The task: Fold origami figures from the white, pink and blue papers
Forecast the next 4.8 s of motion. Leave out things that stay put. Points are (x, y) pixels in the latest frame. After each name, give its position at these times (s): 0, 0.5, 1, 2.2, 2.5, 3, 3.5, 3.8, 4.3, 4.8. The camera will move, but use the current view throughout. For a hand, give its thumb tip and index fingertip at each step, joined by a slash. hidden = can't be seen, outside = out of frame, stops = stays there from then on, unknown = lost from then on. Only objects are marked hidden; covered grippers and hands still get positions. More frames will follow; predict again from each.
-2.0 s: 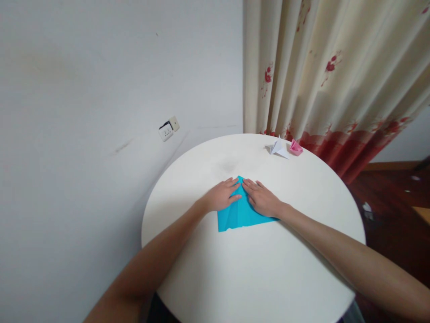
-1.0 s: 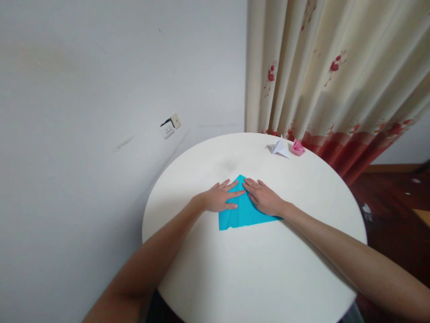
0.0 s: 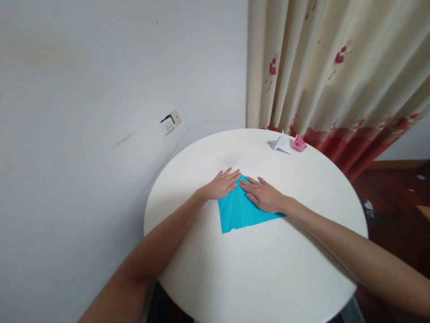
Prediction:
left hand: (238, 186)/(242, 175) (229, 203)/(232, 178) (240, 187)/(246, 178) (238, 189)/(246, 182) unknown
right hand: (246, 196)/(238, 185) (249, 195)/(238, 185) (249, 196)/(238, 185) (250, 187)/(242, 182) (247, 190)/(243, 184) (244, 195)/(243, 197) stops

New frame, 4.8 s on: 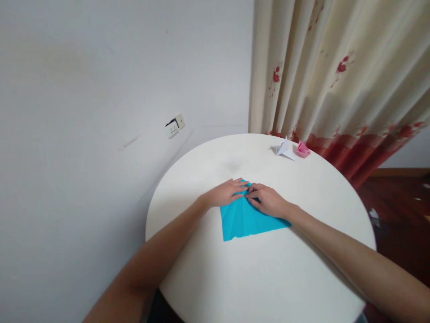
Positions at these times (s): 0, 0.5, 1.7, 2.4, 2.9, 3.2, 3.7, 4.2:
right hand: (249, 200)/(245, 202) (263, 182)/(262, 181) (261, 185)/(258, 187) (259, 183)/(258, 189) (253, 186)/(250, 195) (252, 190)/(248, 196) (251, 193)/(248, 195) (252, 197)/(247, 188)

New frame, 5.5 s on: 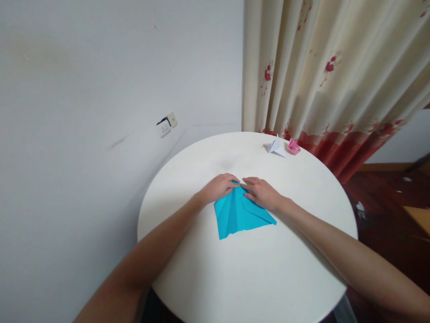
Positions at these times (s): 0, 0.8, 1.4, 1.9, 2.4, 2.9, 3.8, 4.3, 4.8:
blue origami paper: (240, 211) (239, 211) (240, 211) (239, 211) (239, 210) (238, 210) (245, 213) (260, 188) (261, 188)
left hand: (235, 188)/(242, 187) (233, 190)/(243, 190) (232, 190)/(243, 190) (231, 188)/(242, 183) (230, 187)/(237, 179) (230, 187)/(237, 178) (236, 193)/(242, 186) stops
right hand: (244, 194)/(239, 185) (268, 220)/(260, 193) (253, 204)/(248, 188) (243, 202)/(241, 186) (239, 200)/(240, 184) (275, 243)/(268, 212) (236, 209)/(239, 191) (247, 189)/(241, 184) (250, 180)/(246, 186)

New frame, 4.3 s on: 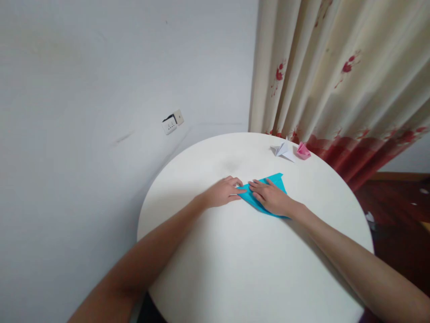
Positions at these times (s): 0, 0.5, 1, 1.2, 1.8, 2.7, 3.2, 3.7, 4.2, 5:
blue origami paper: (265, 194) (267, 194) (266, 189) (267, 189) (264, 186) (259, 189) stops
left hand: (241, 199)/(247, 194) (243, 194)/(246, 194) (244, 191)/(249, 188) (244, 192)/(249, 189) (243, 194)/(244, 197) (239, 211)/(252, 199) (240, 210)/(251, 199) (241, 208)/(251, 198) (240, 212)/(252, 195) (239, 206)/(248, 192)
right hand: (252, 194)/(246, 188) (256, 185)/(251, 190) (256, 187)/(256, 189) (256, 186)/(255, 186) (251, 193)/(248, 181) (249, 200)/(243, 186) (243, 208)/(241, 186) (242, 205)/(243, 185) unknown

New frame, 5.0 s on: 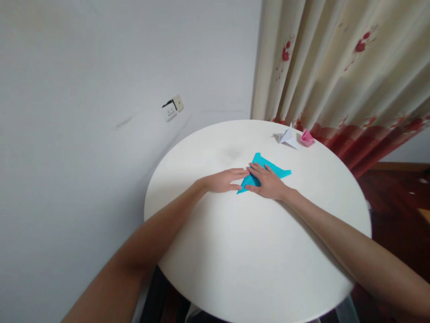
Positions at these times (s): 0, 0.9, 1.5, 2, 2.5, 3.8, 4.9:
left hand: (242, 189)/(251, 176) (252, 199)/(258, 183) (255, 200)/(259, 183) (255, 201)/(260, 182) (252, 202)/(260, 187) (245, 195)/(251, 196) (251, 194)/(258, 176)
right hand: (245, 187)/(246, 167) (259, 171)/(265, 156) (283, 178)/(282, 164) (260, 191)/(258, 173) (279, 182)/(277, 165) (261, 197)/(256, 177) (260, 198)/(257, 176)

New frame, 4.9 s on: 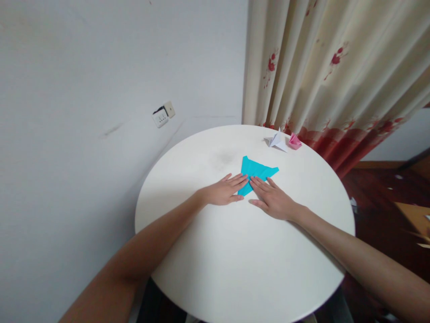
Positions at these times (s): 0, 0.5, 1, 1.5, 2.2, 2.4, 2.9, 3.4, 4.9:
left hand: (244, 199)/(249, 181) (242, 195)/(249, 181) (243, 200)/(248, 179) (242, 200)/(249, 180) (242, 204)/(249, 182) (242, 206)/(249, 182) (241, 205)/(249, 183) (243, 203)/(251, 193) (237, 181)/(236, 179)

